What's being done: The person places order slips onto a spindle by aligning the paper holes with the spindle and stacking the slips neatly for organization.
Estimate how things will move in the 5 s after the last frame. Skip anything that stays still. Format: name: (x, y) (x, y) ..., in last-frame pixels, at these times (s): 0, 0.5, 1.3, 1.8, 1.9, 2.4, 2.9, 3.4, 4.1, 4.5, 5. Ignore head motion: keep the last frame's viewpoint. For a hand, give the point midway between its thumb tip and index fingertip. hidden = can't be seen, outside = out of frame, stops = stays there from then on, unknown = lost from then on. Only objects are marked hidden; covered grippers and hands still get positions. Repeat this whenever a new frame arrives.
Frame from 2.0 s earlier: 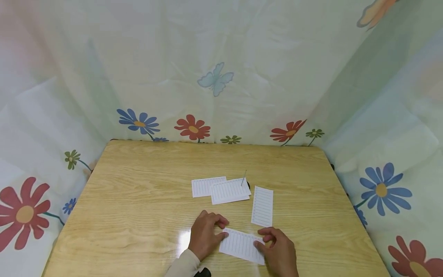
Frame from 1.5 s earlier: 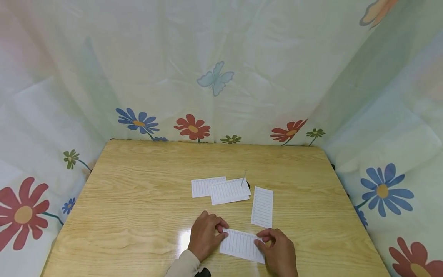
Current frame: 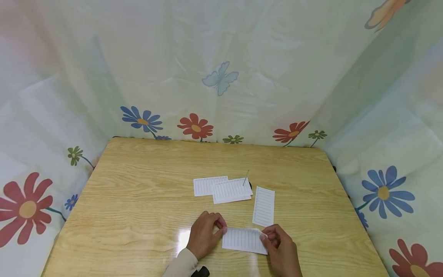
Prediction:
white lined order slip: (244, 240) (243, 231) (242, 216) (238, 204) (238, 201) (238, 189) (237, 180) (237, 175) (237, 174) (236, 175) (234, 180)
left hand: (236, 229) (232, 217) (231, 206) (228, 195) (228, 193) (227, 182) (227, 174) (228, 170) (227, 169) (227, 170) (226, 174)
right hand: (271, 234) (270, 226) (270, 211) (267, 198) (267, 195) (266, 182) (265, 173) (263, 166) (262, 166) (262, 167) (260, 172)

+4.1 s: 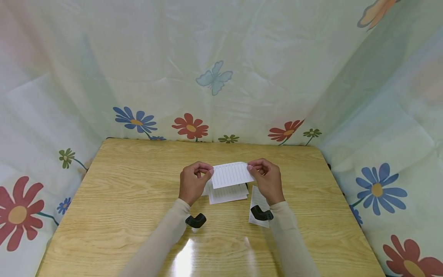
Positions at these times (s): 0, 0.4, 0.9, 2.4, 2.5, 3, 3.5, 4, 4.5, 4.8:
white lined order slip: (232, 175) (230, 174) (226, 179) (222, 185) (222, 185) (221, 187) (221, 190) (211, 195) stops
left hand: (223, 169) (223, 170) (222, 174) (221, 185) (221, 185) (221, 187) (220, 188) (206, 180) (197, 179) (199, 181)
right hand: (258, 165) (258, 167) (256, 172) (251, 183) (251, 183) (251, 184) (251, 184) (256, 178) (253, 169) (238, 172)

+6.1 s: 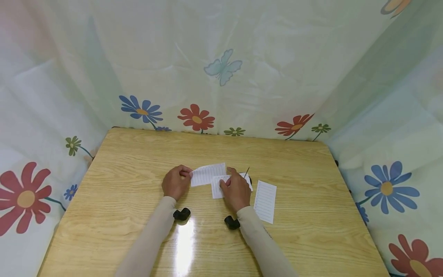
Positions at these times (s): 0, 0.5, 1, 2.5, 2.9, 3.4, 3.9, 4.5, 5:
white lined order slip: (208, 174) (206, 174) (204, 173) (238, 166) (239, 167) (239, 168) (237, 174) (233, 181) (230, 186)
left hand: (202, 173) (200, 172) (197, 169) (227, 165) (230, 166) (230, 168) (228, 172) (226, 181) (224, 187)
right hand: (233, 174) (230, 172) (229, 171) (265, 163) (266, 163) (265, 165) (263, 170) (258, 178) (255, 182)

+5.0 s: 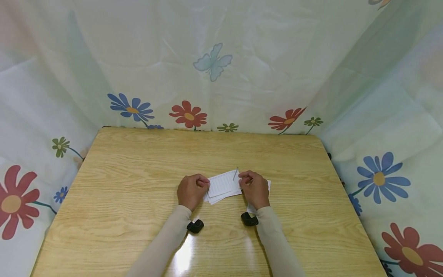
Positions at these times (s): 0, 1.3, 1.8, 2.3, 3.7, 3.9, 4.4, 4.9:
white lined order slip: (252, 209) (259, 197) (257, 198) (253, 198) (250, 202) (248, 199) (238, 182) (232, 173)
left hand: (218, 184) (244, 196) (248, 203) (246, 204) (248, 203) (245, 199) (233, 181) (226, 170)
right hand: (249, 178) (274, 179) (275, 182) (277, 185) (275, 185) (274, 184) (272, 176) (264, 167)

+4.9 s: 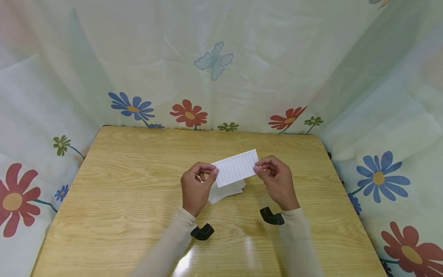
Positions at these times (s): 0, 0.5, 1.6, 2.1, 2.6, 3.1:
white lined order slip: (235, 168) (228, 167) (225, 172) (224, 178) (223, 182) (223, 184)
left hand: (227, 168) (220, 166) (217, 171) (217, 177) (216, 182) (216, 184)
right hand: (265, 166) (256, 163) (252, 168) (250, 174) (248, 178) (248, 181)

